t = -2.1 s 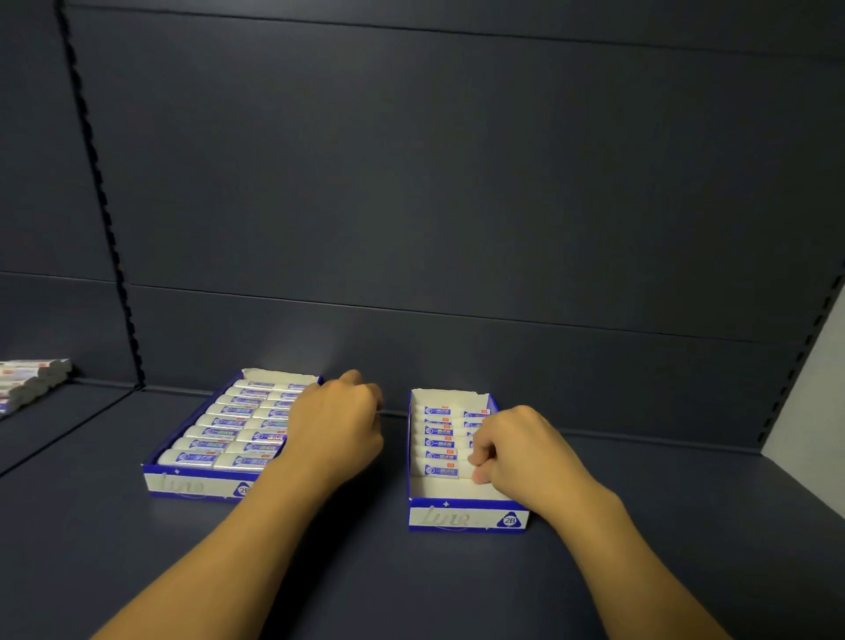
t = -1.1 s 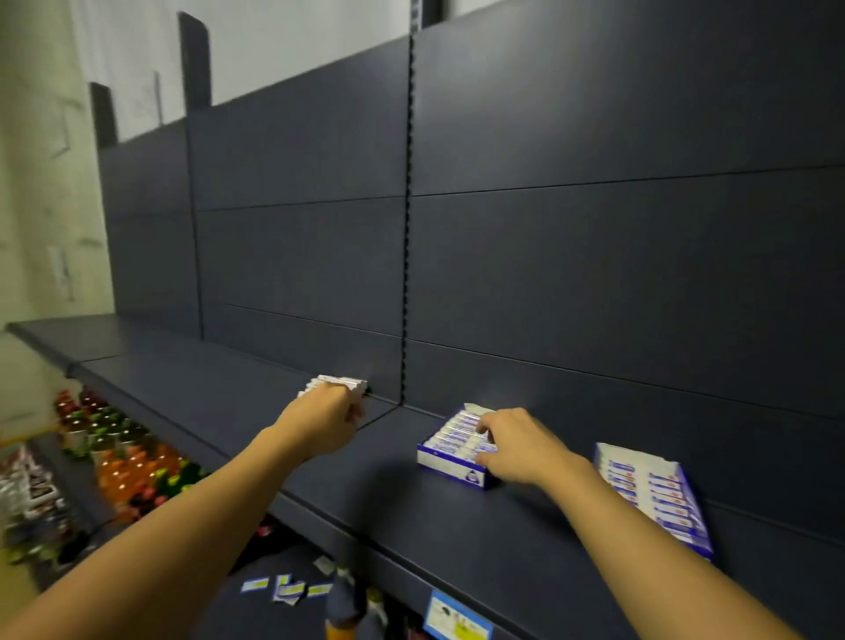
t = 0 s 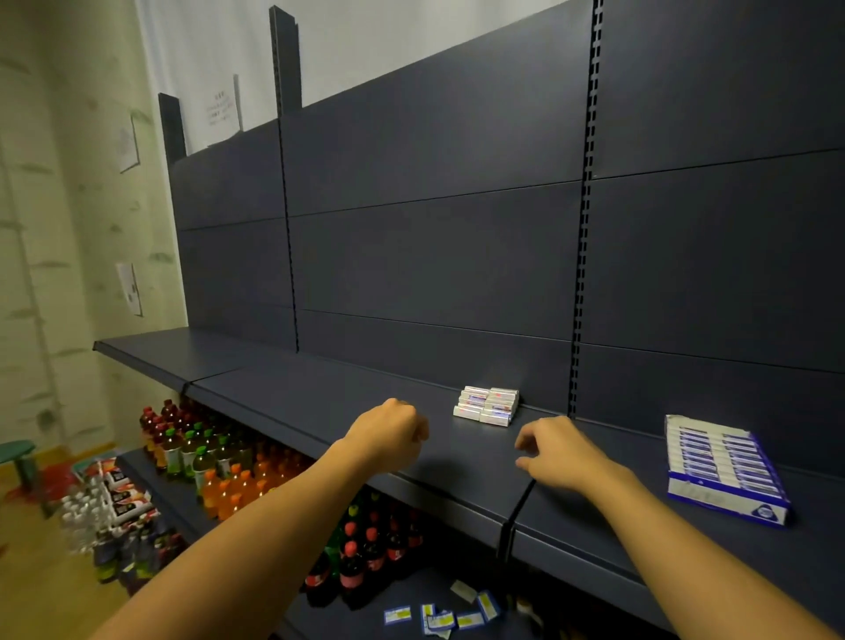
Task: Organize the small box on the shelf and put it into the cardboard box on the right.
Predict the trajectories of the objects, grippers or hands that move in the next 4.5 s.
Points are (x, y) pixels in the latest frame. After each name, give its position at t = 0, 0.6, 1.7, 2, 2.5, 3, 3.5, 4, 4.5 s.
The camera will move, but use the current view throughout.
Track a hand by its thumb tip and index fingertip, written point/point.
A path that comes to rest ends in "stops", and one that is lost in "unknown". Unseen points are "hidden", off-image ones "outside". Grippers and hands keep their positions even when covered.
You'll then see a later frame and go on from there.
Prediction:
small white and blue box: (466, 412) (466, 412) (447, 369) (428, 341) (435, 357) (495, 386) (563, 435) (686, 492) outside
small white and blue box: (495, 418) (495, 418) (495, 418) (493, 418) (501, 412) (562, 428) (660, 483) outside outside
left hand: (408, 433)/(424, 430) (446, 398)/(452, 393) (441, 365)/(447, 363) (421, 339)/(423, 338) (428, 356)/(430, 355) (491, 395)/(495, 380) (559, 450)/(566, 438) (686, 507)/(686, 495) outside
right hand: (520, 460)/(517, 448) (504, 410)/(502, 403) (505, 408)/(502, 404) (490, 419)/(493, 412) (507, 412)/(504, 408) (558, 441)/(553, 416) (642, 496)/(654, 475) outside outside

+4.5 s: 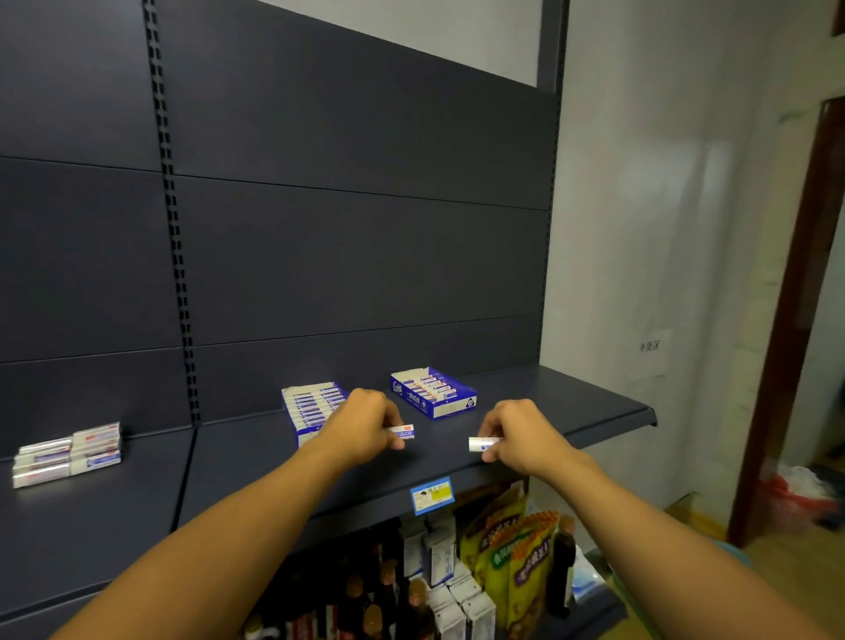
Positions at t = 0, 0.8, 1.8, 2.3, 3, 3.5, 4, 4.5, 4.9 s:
small white and blue box: (401, 431) (430, 374) (438, 381) (444, 393) (441, 395) (438, 397) (438, 397) (438, 397) hidden
small white and blue box: (483, 445) (479, 386) (447, 373) (443, 377) (444, 384) (441, 396) hidden hidden hidden
left hand: (402, 439)/(399, 427) (426, 378)/(423, 373) (432, 383)/(427, 379) (437, 395)/(432, 391) (426, 397)/(418, 387) (407, 376)/(407, 373) (388, 383)/(391, 380) (369, 388)/(370, 386) (323, 415)/(322, 416)
right hand: (482, 456)/(480, 442) (479, 393)/(478, 384) (453, 373)/(447, 366) (453, 376)/(447, 370) (453, 379)/(444, 375) (449, 384)/(442, 382) (443, 390)/(439, 387) (435, 382)/(428, 379) (403, 389)/(401, 390)

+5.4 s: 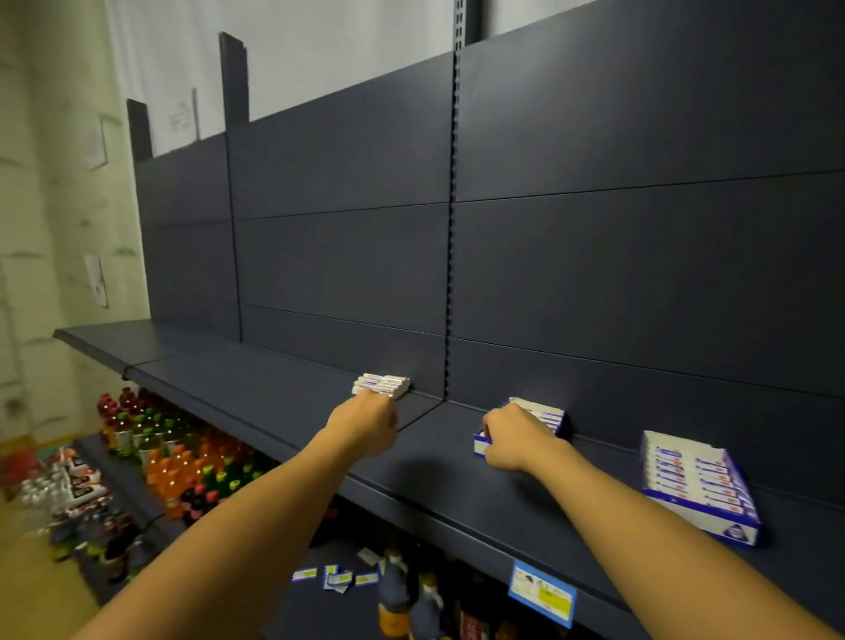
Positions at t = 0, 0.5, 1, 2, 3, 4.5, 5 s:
small white and blue box: (362, 392) (362, 392) (362, 392) (362, 392) (361, 395) (353, 382) (356, 369)
left hand: (382, 424)/(385, 429) (279, 435)/(284, 437) (270, 417)/(272, 420) (352, 383)/(356, 383) (356, 390)/(361, 386) (346, 378)/(357, 376) (348, 367)/(359, 365)
right hand: (495, 447)/(495, 438) (387, 443)/(389, 439) (365, 422)/(366, 419) (370, 387)/(373, 381) (388, 391)/(385, 384) (375, 397)/(378, 393) (390, 384)/(387, 379)

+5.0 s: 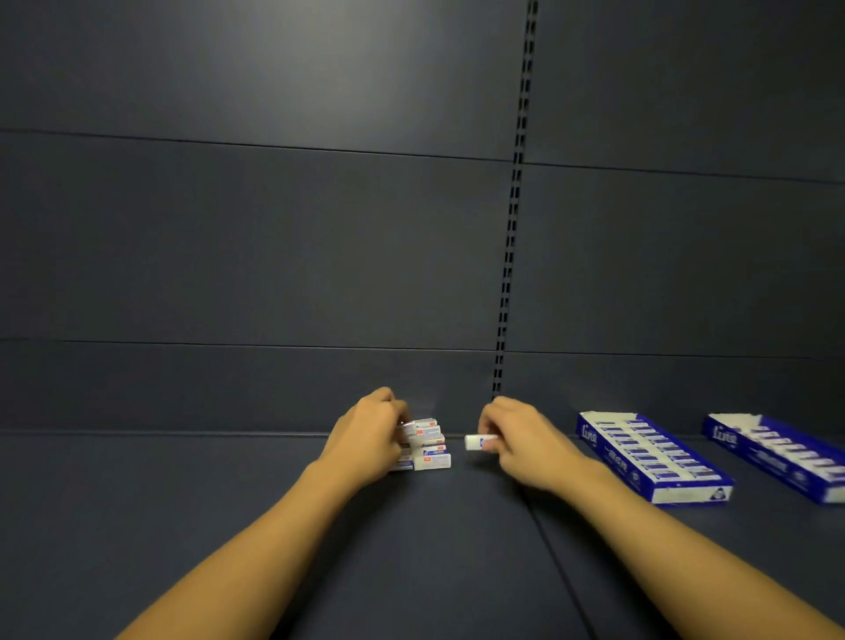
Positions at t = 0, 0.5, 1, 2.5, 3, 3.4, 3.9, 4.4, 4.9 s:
small white and blue box: (401, 431) (498, 453) (643, 510) (841, 461) (807, 441) (809, 443) (823, 472) hidden hidden
small white and blue box: (481, 443) (600, 489) (810, 558) outside outside (839, 453) (831, 450) (836, 458) (841, 474)
left hand: (389, 431)/(404, 422) (490, 467)/(499, 447) (636, 534)/(637, 511) (825, 462)/(828, 448) (800, 441)/(796, 430) (800, 436)/(795, 426) (810, 463)/(805, 454) (810, 469)/(794, 461) (823, 471)/(807, 462)
right hand: (491, 442)/(486, 437) (611, 488)/(609, 485) (835, 561)/(804, 541) outside outside outside/(829, 441) outside/(825, 437) outside/(827, 446) outside/(843, 466)

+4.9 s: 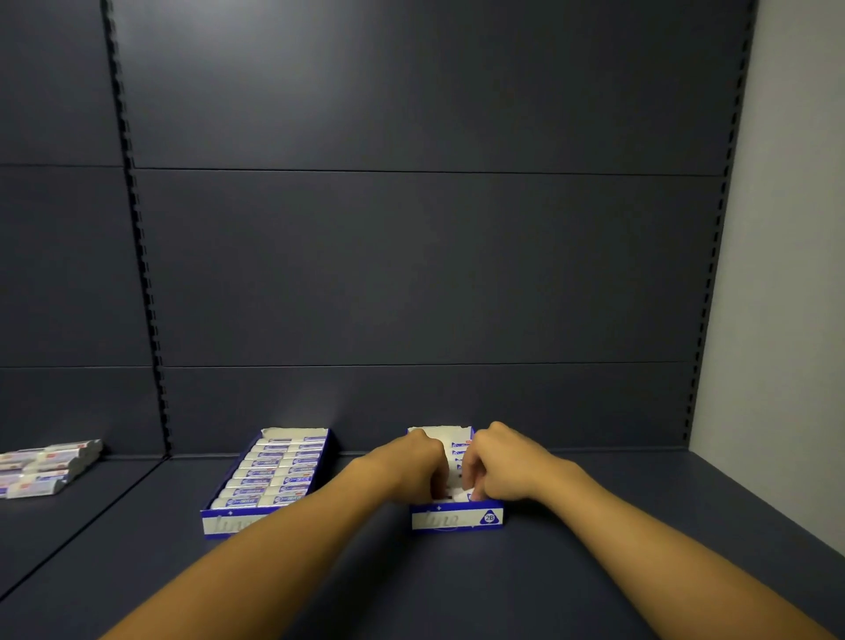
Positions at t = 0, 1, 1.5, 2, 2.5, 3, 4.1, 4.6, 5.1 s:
left hand: (438, 492)/(444, 481) (439, 492)/(445, 483) (332, 452)/(343, 447) (147, 520)/(167, 512) outside outside outside outside outside
right hand: (475, 494)/(466, 486) (475, 493)/(470, 493) (443, 450)/(434, 442) (316, 486)/(303, 482) (133, 547)/(127, 533) (19, 565)/(23, 553) (71, 470)/(67, 468) (46, 477)/(50, 470) (20, 485)/(22, 482)

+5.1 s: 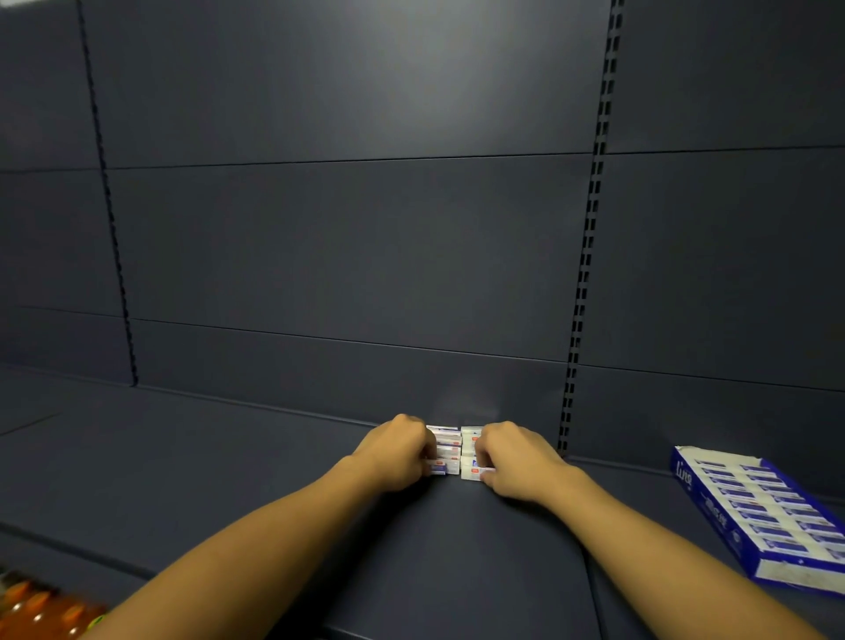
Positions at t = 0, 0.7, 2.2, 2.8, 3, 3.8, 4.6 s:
small white and blue box: (437, 467) (419, 395) outside outside outside outside hidden
small white and blue box: (477, 471) (482, 469) outside outside outside outside outside
left hand: (430, 464)/(431, 453) (417, 393)/(415, 388) outside/(835, 590) outside outside outside outside
right hand: (487, 468)/(485, 465) (490, 467)/(494, 464) outside outside outside outside outside

